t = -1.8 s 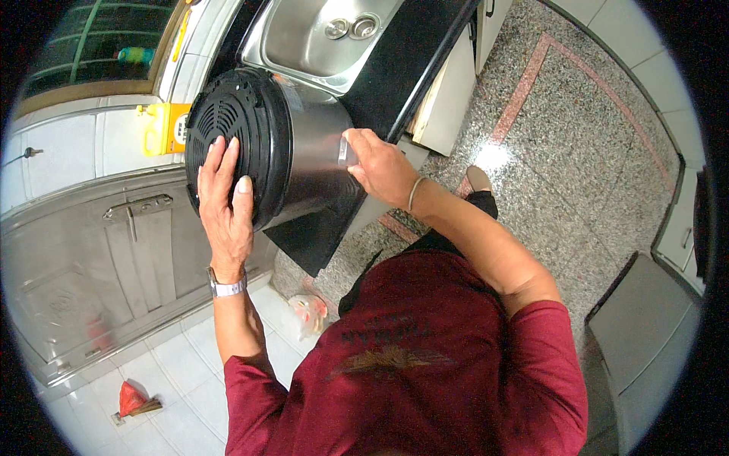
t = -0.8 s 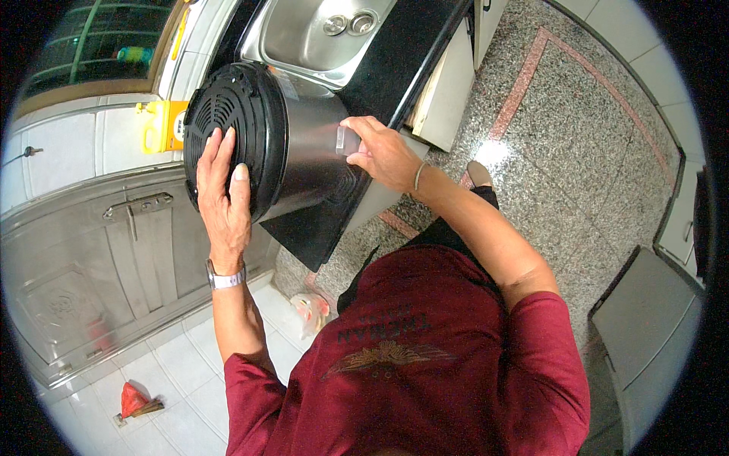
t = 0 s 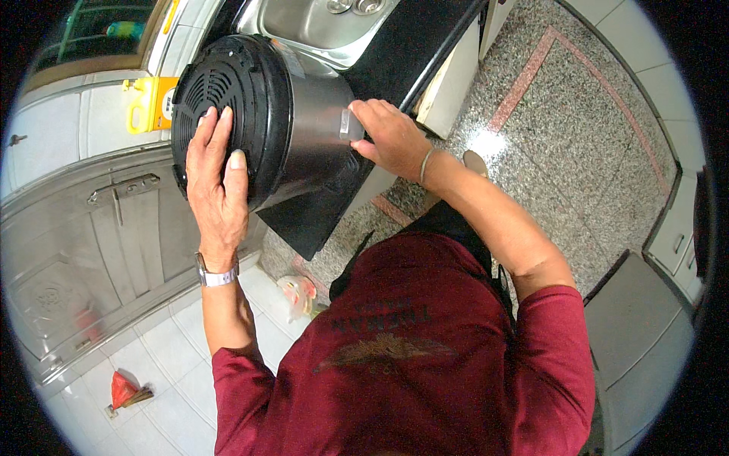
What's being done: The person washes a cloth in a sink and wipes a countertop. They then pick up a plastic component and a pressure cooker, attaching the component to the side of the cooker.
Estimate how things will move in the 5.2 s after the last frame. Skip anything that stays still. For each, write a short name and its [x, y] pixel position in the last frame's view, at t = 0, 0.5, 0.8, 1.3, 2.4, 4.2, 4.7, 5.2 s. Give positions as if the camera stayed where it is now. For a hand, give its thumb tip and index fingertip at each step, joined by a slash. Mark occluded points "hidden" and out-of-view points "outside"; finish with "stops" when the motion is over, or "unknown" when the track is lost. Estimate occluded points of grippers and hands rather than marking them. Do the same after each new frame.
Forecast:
stainless steel pressure cooker: [264, 123] [261, 124] [260, 125] [255, 126] [248, 125] [229, 135] [262, 121] [251, 136]
small translucent plastic condensation cup: [350, 124] [347, 121] [348, 121] [348, 123] [350, 122] [391, 137] [388, 138] [384, 151]
left hand: [236, 153]/[228, 113] [234, 152]/[223, 113] [235, 153]/[224, 114] [239, 156]/[226, 116] [241, 151]/[224, 112] [236, 151]/[212, 122] [193, 161]/[182, 157] [190, 183]/[182, 172]
right hand: [357, 141]/[352, 110] [358, 141]/[348, 104] [360, 139]/[352, 97] [351, 140]/[344, 111] [353, 141]/[347, 108] [391, 121]/[386, 116] [377, 124]/[380, 110] [361, 137]/[358, 126]

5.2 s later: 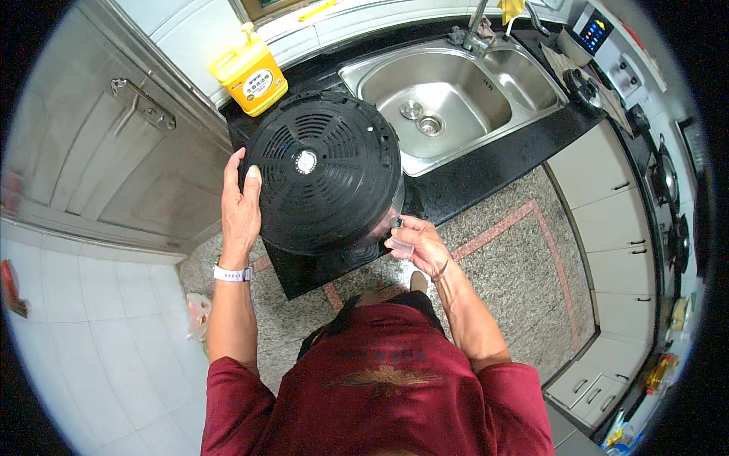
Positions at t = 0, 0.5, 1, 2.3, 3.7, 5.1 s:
stainless steel pressure cooker: [323, 173] [322, 193] [314, 191] [317, 187] [320, 178] [321, 180]
small translucent plastic condensation cup: [401, 246] [430, 228] [425, 182] [431, 115] [369, 134] [363, 131]
left hand: [252, 169]/[243, 151] [232, 217]/[237, 200] [281, 250]/[288, 232] [328, 100]/[303, 113] [325, 92]/[299, 112] [320, 96]/[297, 114]
right hand: [394, 228]/[389, 218] [406, 213]/[402, 200] [394, 179]/[386, 149] [418, 90]/[415, 96] [363, 150]/[382, 125] [358, 147]/[380, 122]

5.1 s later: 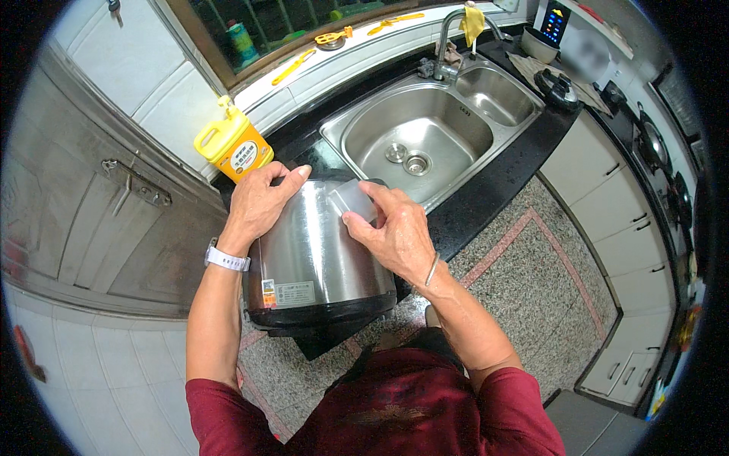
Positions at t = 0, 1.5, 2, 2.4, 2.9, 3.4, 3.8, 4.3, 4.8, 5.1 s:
small translucent plastic condensation cup: [353, 202] [352, 198] [353, 199] [347, 201] [345, 203] [345, 205] [344, 204] [338, 206] stops
left hand: [306, 173]/[287, 191] [311, 180]/[299, 182] [319, 188]/[311, 177] [315, 188]/[304, 178] [320, 189]/[308, 183] [322, 189]/[308, 185] [319, 189]/[305, 183] [314, 191]/[303, 184] stops
right hand: [351, 220]/[367, 189] [341, 207]/[365, 179] [343, 207]/[368, 181] [338, 205]/[366, 182] [336, 211]/[364, 182] [334, 222]/[361, 178] [339, 229]/[352, 181] [336, 228]/[348, 181] [329, 228]/[346, 184] [329, 230]/[346, 183]

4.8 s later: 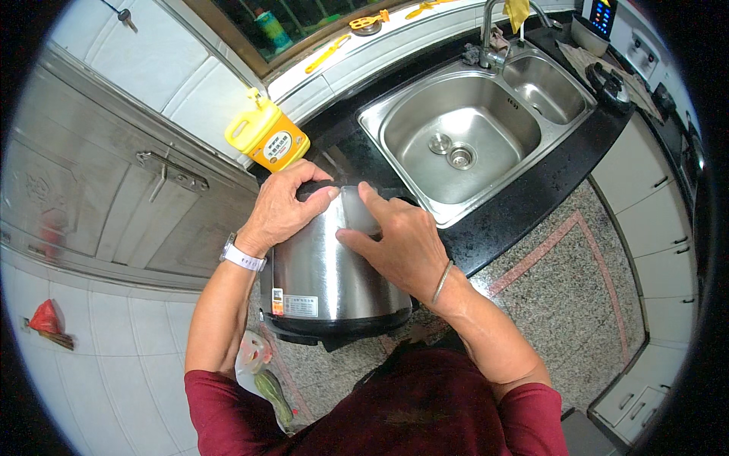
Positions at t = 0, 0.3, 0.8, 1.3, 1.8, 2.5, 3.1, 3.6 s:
stainless steel pressure cooker: [336, 263] [338, 264] [334, 266] [335, 271] [326, 276] [333, 272] [337, 270] [341, 273]
small translucent plastic condensation cup: [359, 210] [359, 210] [352, 210] [331, 216] [309, 227] [313, 228] [340, 224] [355, 219]
left hand: [333, 193]/[325, 184] [334, 194]/[326, 184] [328, 187]/[318, 188] [317, 189]/[304, 196] [294, 199]/[288, 202] [304, 204]/[294, 203] [319, 184]/[313, 197] [331, 182]/[312, 207]
right hand: [348, 235]/[369, 188] [348, 237]/[370, 187] [346, 238]/[359, 189] [375, 234]/[375, 183] [341, 236]/[349, 186] [326, 252]/[338, 192] [351, 253]/[356, 192] [393, 252]/[422, 204]

